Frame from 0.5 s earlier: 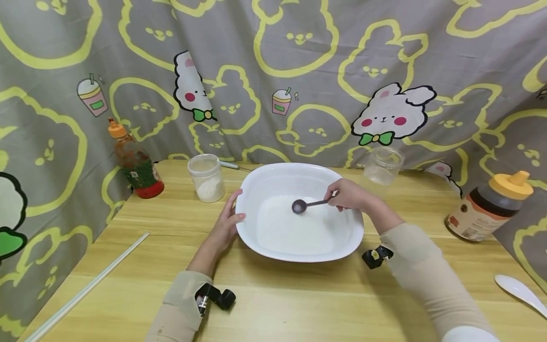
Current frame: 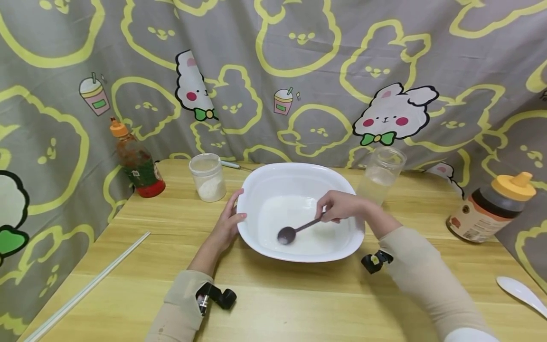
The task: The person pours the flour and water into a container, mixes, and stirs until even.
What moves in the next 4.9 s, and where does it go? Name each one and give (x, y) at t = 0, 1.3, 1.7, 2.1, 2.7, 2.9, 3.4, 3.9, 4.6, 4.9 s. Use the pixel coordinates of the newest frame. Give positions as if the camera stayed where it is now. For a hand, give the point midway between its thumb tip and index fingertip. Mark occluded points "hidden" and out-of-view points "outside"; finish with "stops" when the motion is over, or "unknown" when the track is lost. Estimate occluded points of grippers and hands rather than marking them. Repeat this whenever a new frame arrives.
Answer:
dark brown long-handled spoon: (303, 226) (322, 202) (296, 228) (332, 212) (302, 225) (322, 226) (307, 206) (331, 212) (333, 196) (339, 182)
right hand: (323, 220) (337, 203) (317, 222) (349, 208) (322, 220) (341, 218) (323, 209) (347, 210) (351, 202) (366, 197)

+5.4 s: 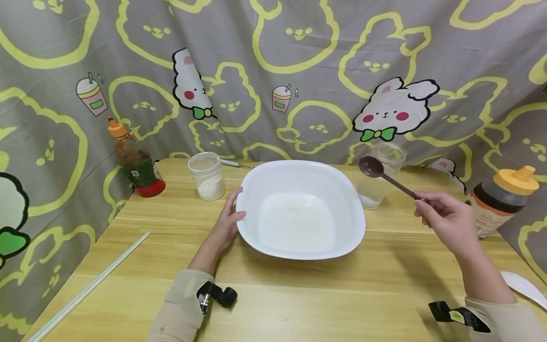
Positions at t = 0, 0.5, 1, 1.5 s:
dark brown long-handled spoon: (391, 181) (397, 209) (395, 226) (394, 228)
right hand: (419, 202) (426, 226) (421, 239) (414, 240)

